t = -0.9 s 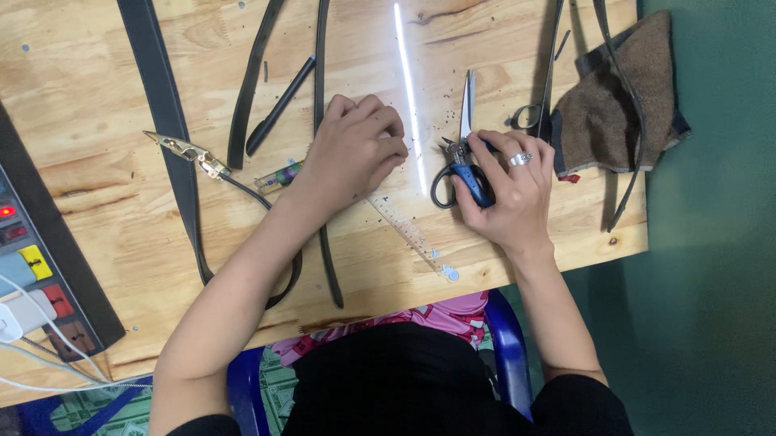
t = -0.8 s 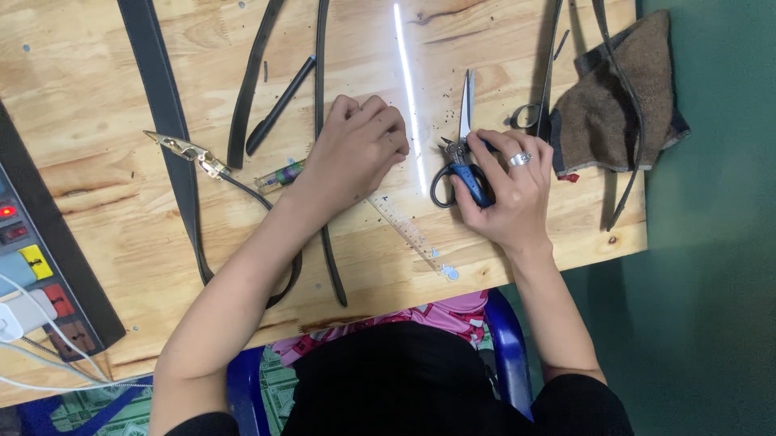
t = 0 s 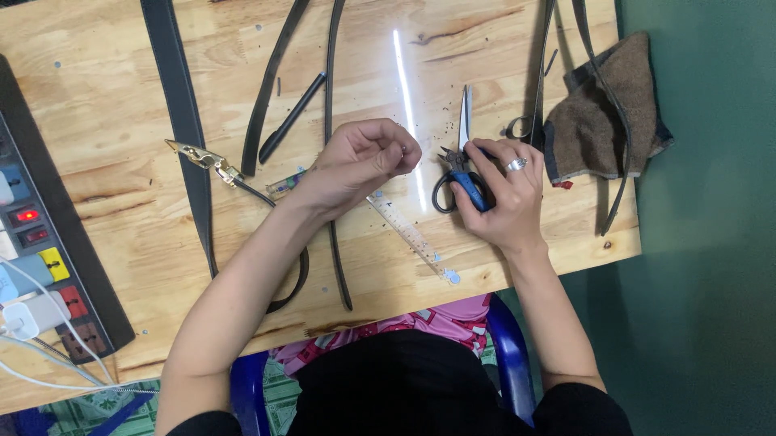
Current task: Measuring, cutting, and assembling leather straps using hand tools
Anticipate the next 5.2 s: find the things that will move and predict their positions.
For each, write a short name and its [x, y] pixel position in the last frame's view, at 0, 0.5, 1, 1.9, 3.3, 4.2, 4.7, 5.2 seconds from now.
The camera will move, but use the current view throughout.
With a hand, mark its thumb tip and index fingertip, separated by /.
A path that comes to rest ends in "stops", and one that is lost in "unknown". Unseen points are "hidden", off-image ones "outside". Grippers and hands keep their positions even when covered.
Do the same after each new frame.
blue-handled cutting pliers: [464, 179] [464, 178] [463, 178] [466, 176] [434, 179] stops
left hand: [404, 146]/[415, 148] [409, 162]/[413, 164] [408, 181]/[408, 177] [405, 157]/[404, 158] [401, 169]/[403, 156] [403, 165]/[404, 159] [403, 162]/[405, 161] [393, 168]/[396, 168]
right hand: [450, 180]/[464, 147] [450, 179]/[464, 148] [450, 177]/[463, 146] [452, 177]/[465, 144] [425, 186]/[431, 154] [421, 185]/[421, 152] stops

